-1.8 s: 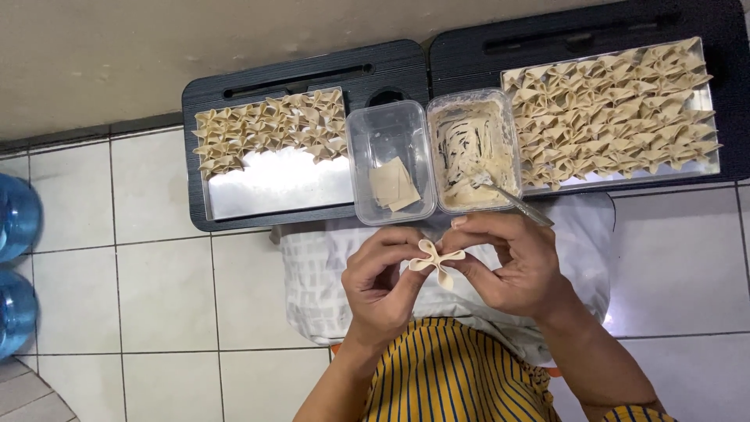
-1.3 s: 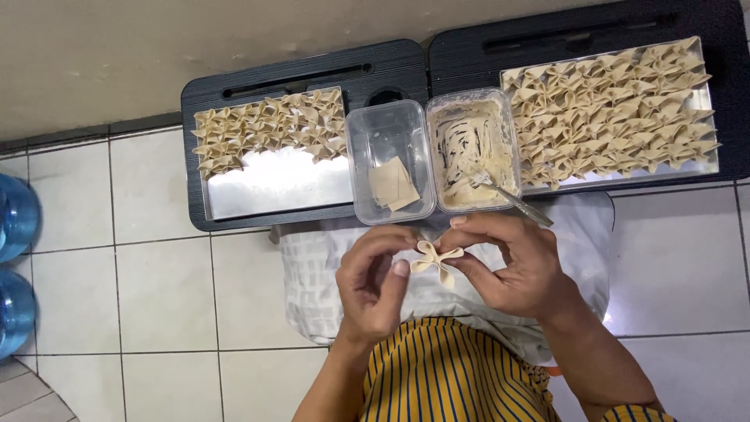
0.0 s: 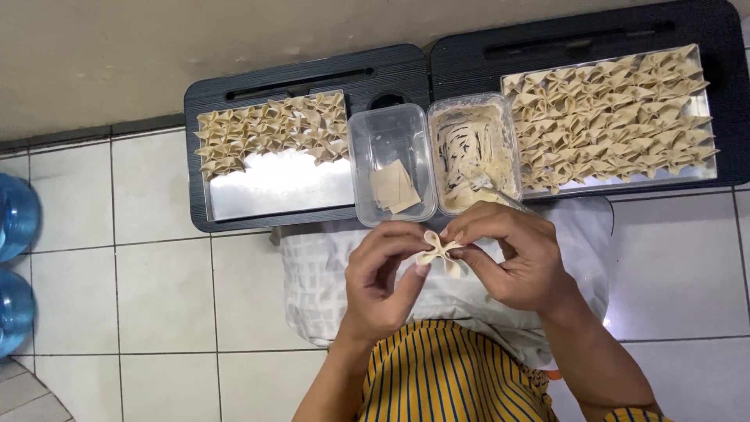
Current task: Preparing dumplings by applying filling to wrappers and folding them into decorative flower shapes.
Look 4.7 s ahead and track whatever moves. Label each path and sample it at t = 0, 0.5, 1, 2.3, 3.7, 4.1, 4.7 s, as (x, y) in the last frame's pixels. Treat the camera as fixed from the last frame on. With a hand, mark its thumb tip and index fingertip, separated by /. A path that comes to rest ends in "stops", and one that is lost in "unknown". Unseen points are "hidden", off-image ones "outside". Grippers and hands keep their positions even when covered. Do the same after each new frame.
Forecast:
flower-shaped dumpling: (441, 252) (430, 253) (411, 249) (335, 251) (255, 189) (258, 167) (268, 163)
left hand: (427, 260)/(430, 247) (424, 252)/(427, 249) (397, 243)/(405, 240) (330, 252)/(329, 250) (271, 248)/(277, 243) (271, 254)/(280, 251) (271, 255)/(280, 254)
right hand: (450, 242)/(458, 242) (434, 247)/(446, 249) (428, 262)/(428, 240) (353, 252)/(337, 241) (262, 185)/(259, 178) (263, 167)/(261, 163) (269, 164)/(266, 160)

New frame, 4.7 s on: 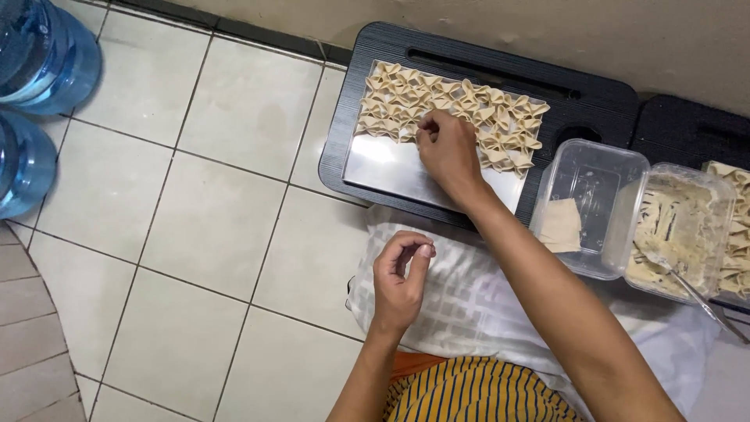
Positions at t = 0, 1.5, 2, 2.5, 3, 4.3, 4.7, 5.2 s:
left hand: (427, 244)/(432, 245) (572, 277)/(561, 241) (567, 268)/(568, 252) (556, 261)/(559, 250) (554, 258)/(553, 249) (565, 261)/(582, 248) (583, 265)/(597, 246) (593, 263)/(607, 247)
right hand: (420, 136)/(418, 130) (576, 272)/(583, 244) (576, 266)/(583, 261) (575, 267)/(585, 263) (577, 269)/(591, 268) (608, 275)/(617, 254) (605, 272)/(611, 257) (602, 265)/(630, 209)

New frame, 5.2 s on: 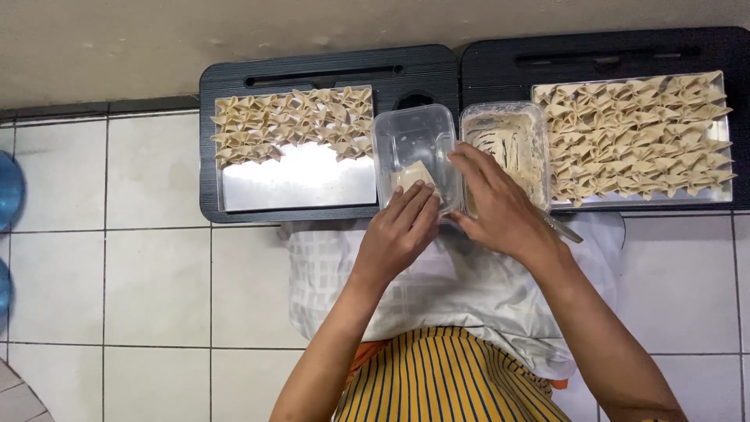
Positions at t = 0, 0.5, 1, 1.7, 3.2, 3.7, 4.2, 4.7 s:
clear plastic lid: (417, 161) (409, 150) (395, 135) (398, 139) (405, 141) (415, 165) stops
small stack of square wrappers: (414, 179) (414, 179) (402, 199) (408, 203) (486, 153) (417, 153) (414, 148) (414, 148)
left hand: (440, 212)/(439, 195) (404, 198)/(409, 180) (391, 196)/(393, 177) (391, 199)/(392, 180) (395, 206)/(395, 187) (434, 222)/(432, 209) (433, 217)/(431, 206) (430, 214)/(432, 204)
right hand: (455, 211)/(449, 156) (440, 210)/(444, 153) (405, 199)/(400, 173) (409, 200)/(406, 178) (501, 152)/(488, 139) (431, 154)/(417, 122) (485, 223)/(479, 224) (432, 206)/(424, 199)

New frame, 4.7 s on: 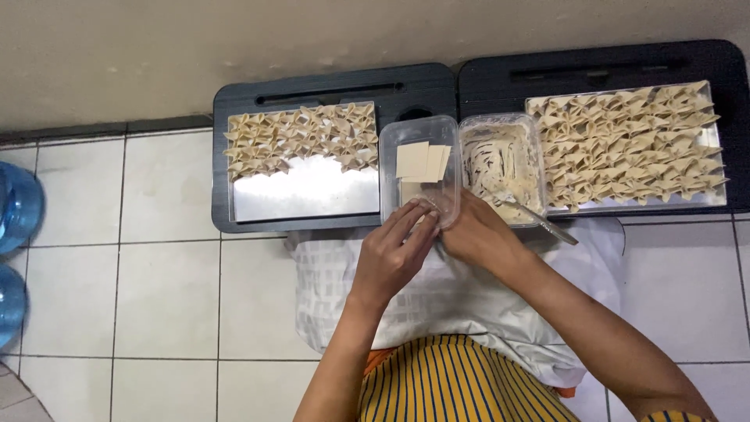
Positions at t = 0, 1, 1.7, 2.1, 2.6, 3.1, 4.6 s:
single square wrapper: hidden hidden hidden hidden hidden (459, 179) (415, 162)
left hand: (436, 224)/(438, 213) (430, 220)/(436, 208) (430, 220)/(433, 208) (430, 218)/(432, 207) (427, 219)/(430, 207) (439, 228)/(438, 215) (438, 219)/(403, 179)
right hand: (437, 216)/(429, 209) (406, 190)/(402, 180) (411, 224)/(410, 207) (416, 223)/(419, 217) (458, 218)/(447, 214) (474, 178)/(465, 163) (424, 190)/(418, 148)

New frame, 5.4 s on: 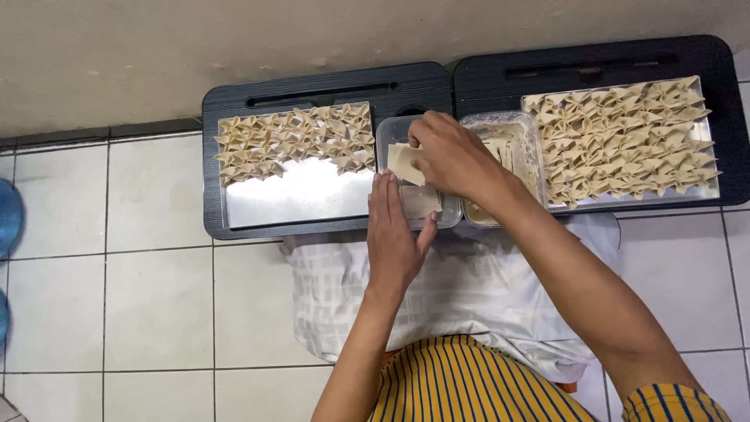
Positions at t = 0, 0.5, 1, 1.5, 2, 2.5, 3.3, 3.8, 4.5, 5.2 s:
single square wrapper: (407, 165) (415, 167) (440, 203) (436, 197) (473, 231) (484, 249) (487, 248) (483, 238) (475, 211) (470, 212)
metal fork: (535, 213) (535, 213) (535, 213) (535, 213) (536, 181) (559, 182) (538, 191) (575, 178) (600, 181) (589, 219)
left hand: (434, 212)/(394, 174) (433, 213)/(394, 175) (434, 214)/(433, 195) (435, 194)/(442, 199) (477, 234)/(476, 235) (482, 253)/(485, 243) (486, 248)/(490, 243) (484, 240)/(489, 237) (461, 212)/(474, 227) (456, 220)/(475, 221)
right hand: (419, 165)/(421, 149) (430, 152)/(426, 146) (460, 190)/(456, 178) (542, 239)/(549, 202) (529, 184)/(524, 178) (576, 181)/(564, 186) (556, 183)/(536, 189) (601, 168)/(580, 171) (634, 172)/(623, 168) (615, 231)/(601, 228)

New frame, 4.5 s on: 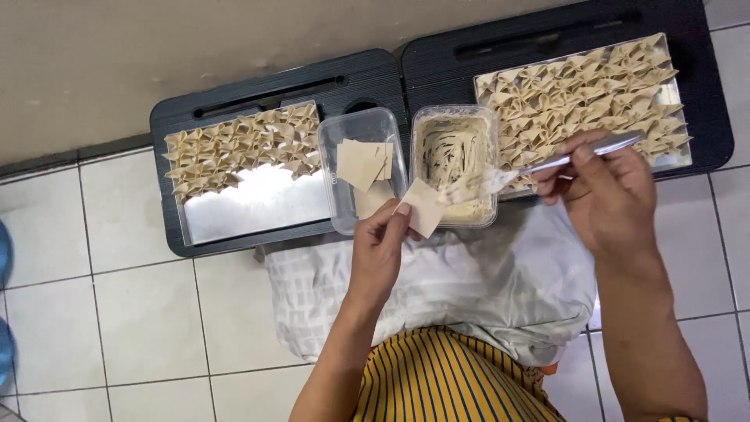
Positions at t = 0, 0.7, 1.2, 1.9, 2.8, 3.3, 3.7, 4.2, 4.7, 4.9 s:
single square wrapper: (422, 207) (413, 211) (402, 209) (400, 212) (393, 209) (387, 209) (394, 213) (394, 213) (389, 213) (388, 212)
metal fork: (544, 166) (528, 212) (518, 228) (515, 233) (502, 232) (519, 228) (509, 233) (517, 244) (516, 239) (519, 237)
left hand: (406, 211)/(424, 224) (398, 222)/(420, 219) (390, 225)/(410, 225) (385, 225)/(402, 235) (378, 223)/(400, 239) (379, 232)/(403, 225) (377, 228)/(400, 242) (379, 232)/(403, 225) stops
right hand: (583, 152)/(571, 148) (559, 221)/(545, 218) (543, 243)/(528, 223) (530, 249)/(520, 230) (529, 247)/(512, 226) (535, 243)/(526, 230) (531, 251)/(520, 232) stops

